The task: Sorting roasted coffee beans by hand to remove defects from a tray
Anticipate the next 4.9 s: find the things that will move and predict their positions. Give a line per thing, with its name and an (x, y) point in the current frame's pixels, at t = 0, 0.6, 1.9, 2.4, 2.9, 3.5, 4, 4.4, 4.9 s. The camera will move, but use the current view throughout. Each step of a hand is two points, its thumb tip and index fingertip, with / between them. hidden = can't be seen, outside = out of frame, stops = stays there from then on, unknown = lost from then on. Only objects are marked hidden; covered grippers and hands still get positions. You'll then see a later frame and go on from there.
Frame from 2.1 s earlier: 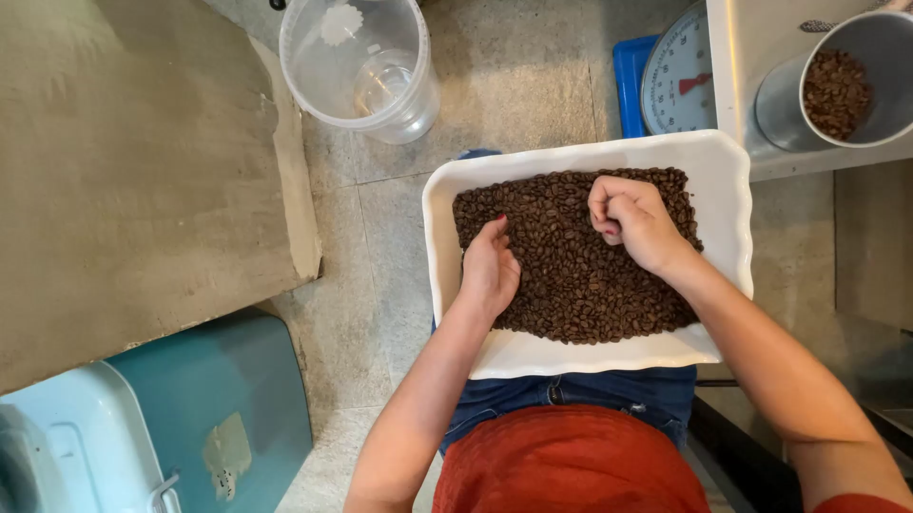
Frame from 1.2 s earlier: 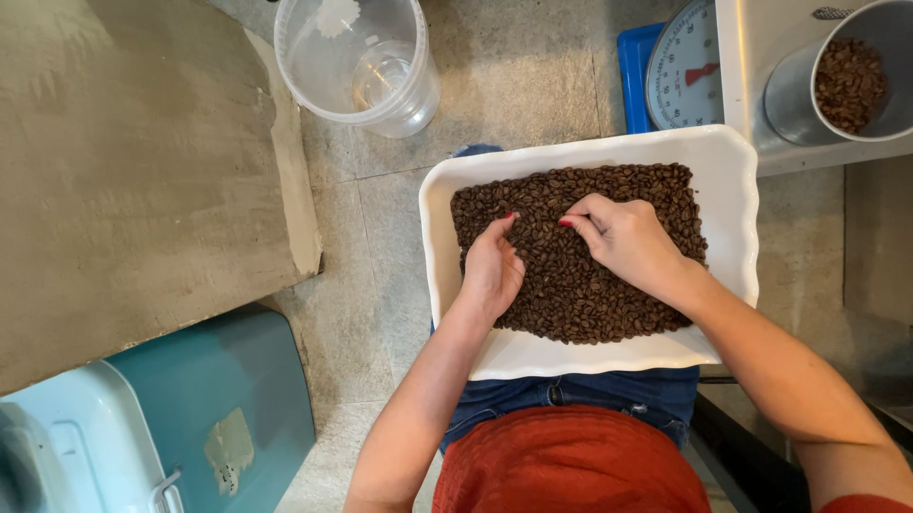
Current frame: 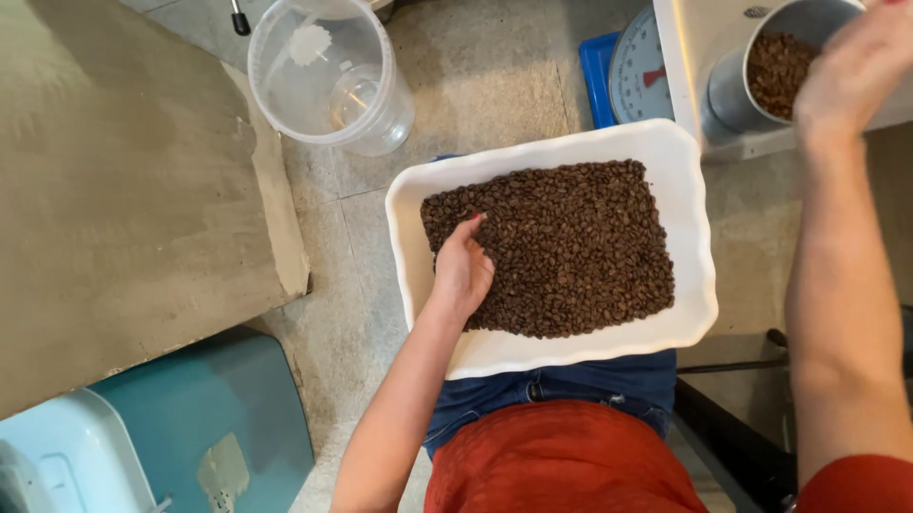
pile of roasted coffee beans: (553, 248) (565, 251) (555, 250) (555, 250) (555, 250) (555, 251) (542, 257) (540, 207) (540, 207)
left hand: (479, 220)/(489, 213) (467, 224)/(463, 202) (469, 224)/(470, 204) (470, 224)/(470, 204) (472, 223)/(469, 203) (471, 225)/(452, 205) (476, 198)/(473, 195) (476, 214)/(477, 201) (480, 214)/(485, 203)
right hand: (874, 18)/(846, 57) (652, 196)/(619, 181) (616, 203)/(596, 203) (595, 233)/(584, 229) (593, 223)/(579, 220) (627, 205)/(605, 217) (552, 226)/(534, 225) (515, 242)/(504, 237) (508, 234)/(501, 235)

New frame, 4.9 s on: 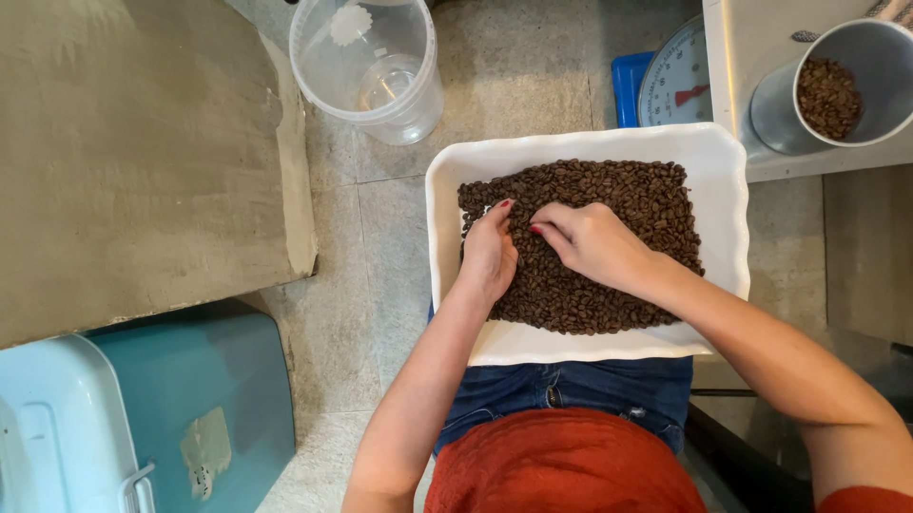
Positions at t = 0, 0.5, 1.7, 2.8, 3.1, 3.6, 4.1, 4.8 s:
pile of roasted coffee beans: (578, 197) (578, 197) (578, 197) (578, 197) (578, 197) (578, 197) (575, 254) (580, 248)
left hand: (508, 205)/(513, 196) (507, 203)/(520, 193) (513, 202)/(522, 194) (508, 206)/(522, 199) (507, 206)/(521, 198) (506, 206)/(520, 198) (507, 218)/(508, 218) (535, 230)/(515, 232)
right hand: (540, 224)/(533, 225) (538, 221)/(527, 225) (556, 239)/(543, 235) (582, 220)/(570, 239) (575, 234)/(560, 234) (551, 253)/(540, 250) (611, 234)/(604, 255) (576, 270)/(562, 263)

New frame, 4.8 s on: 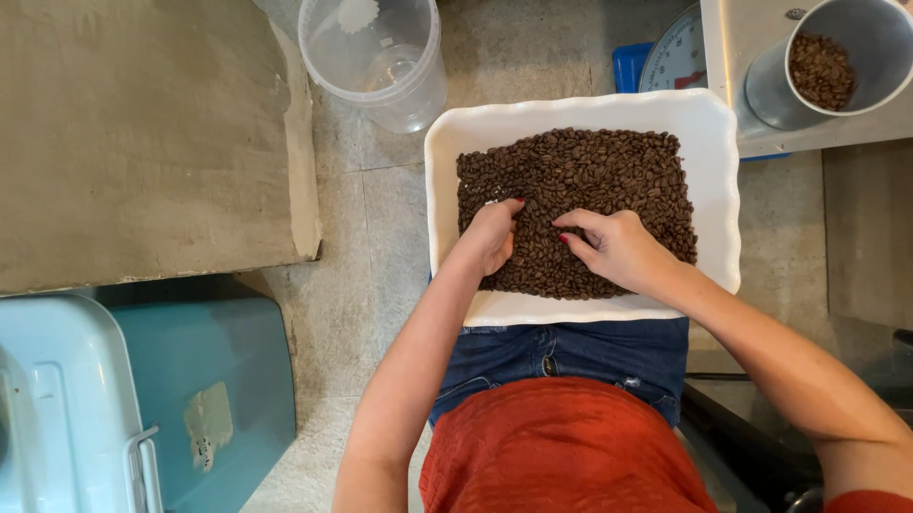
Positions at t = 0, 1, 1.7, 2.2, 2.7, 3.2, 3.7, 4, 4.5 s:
right hand: (571, 234)/(557, 228) (584, 226)/(572, 239) (551, 238)/(546, 239) (609, 184)/(605, 196) (567, 180)/(552, 178) (561, 181)/(544, 172) (589, 185)/(576, 207) (582, 227)/(564, 227) (569, 235)/(560, 224)

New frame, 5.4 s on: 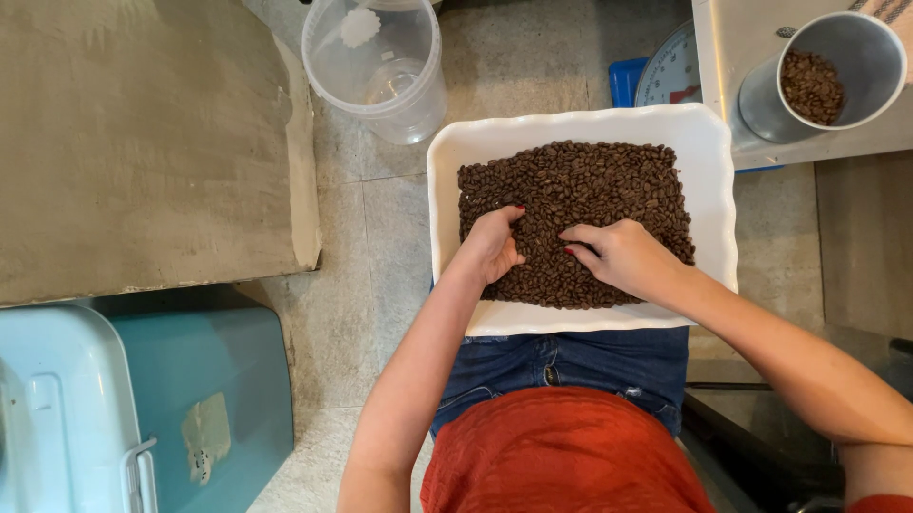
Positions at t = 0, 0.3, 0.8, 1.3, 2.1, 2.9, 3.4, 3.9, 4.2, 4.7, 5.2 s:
left hand: (540, 199)/(513, 208) (539, 199)/(511, 208) (540, 199)/(512, 209) (523, 192)/(518, 193) (488, 223)/(491, 214) (547, 199)/(526, 213) (538, 206)/(523, 217) (535, 209)/(524, 221) (545, 201)/(526, 219) (545, 202)/(529, 219) (536, 215)/(540, 222)
right hand: (577, 243)/(564, 240) (592, 236)/(578, 245) (577, 265)/(572, 266) (627, 233)/(617, 253) (543, 258)/(534, 255) (651, 224)/(626, 218) (627, 244)/(607, 239) (632, 231)/(622, 240) (590, 269)/(577, 280) (597, 252)/(575, 261) (552, 249)/(543, 240)

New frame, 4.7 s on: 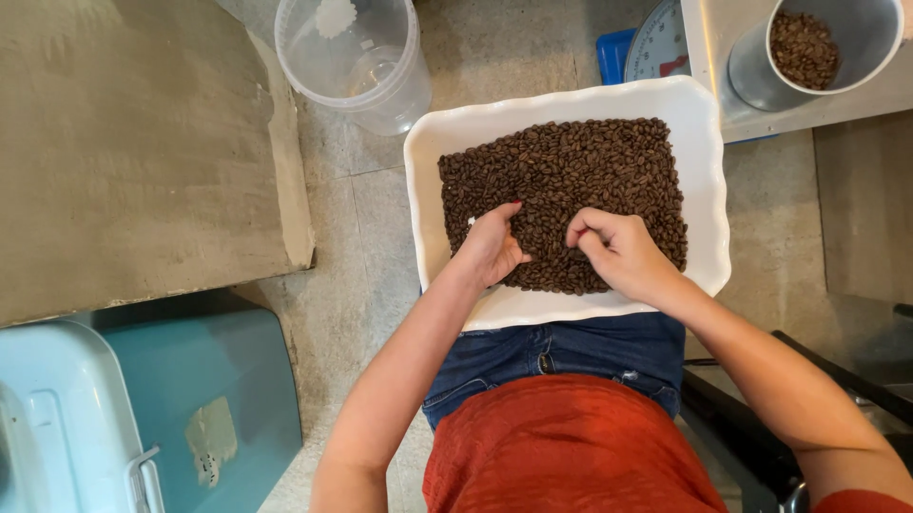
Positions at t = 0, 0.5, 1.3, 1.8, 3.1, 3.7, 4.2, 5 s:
pile of roasted coffee beans: (559, 204) (559, 204) (559, 204) (559, 204) (568, 206) (591, 201) (564, 215) (560, 190)
left hand: (532, 189)/(519, 207) (526, 203)/(532, 209) (534, 186)/(518, 201) (539, 178)/(521, 189) (522, 197)/(525, 192) (500, 192)/(481, 164) (518, 147)/(493, 165) (491, 180)/(503, 190)
right hand: (589, 238)/(567, 249) (543, 237)/(534, 228) (587, 198)/(564, 203) (549, 184)/(532, 182) (846, 35)/(850, 42) (679, 137)/(650, 119) (555, 199)/(555, 167) (578, 207)/(569, 193)

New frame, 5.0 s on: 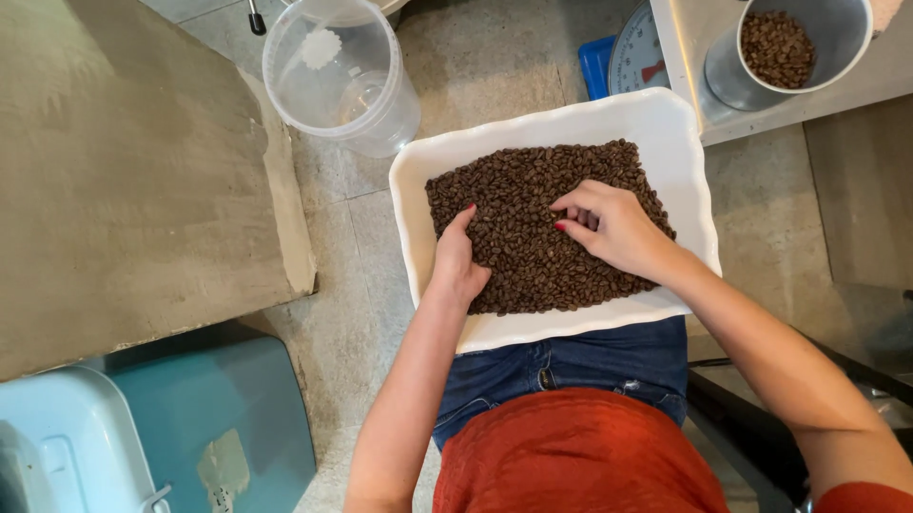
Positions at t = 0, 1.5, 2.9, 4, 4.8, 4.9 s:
right hand: (564, 222)/(554, 209) (505, 243)/(494, 234) (526, 232)/(513, 245) (561, 201)/(547, 220) (524, 213)/(519, 213) (539, 209)/(531, 220)

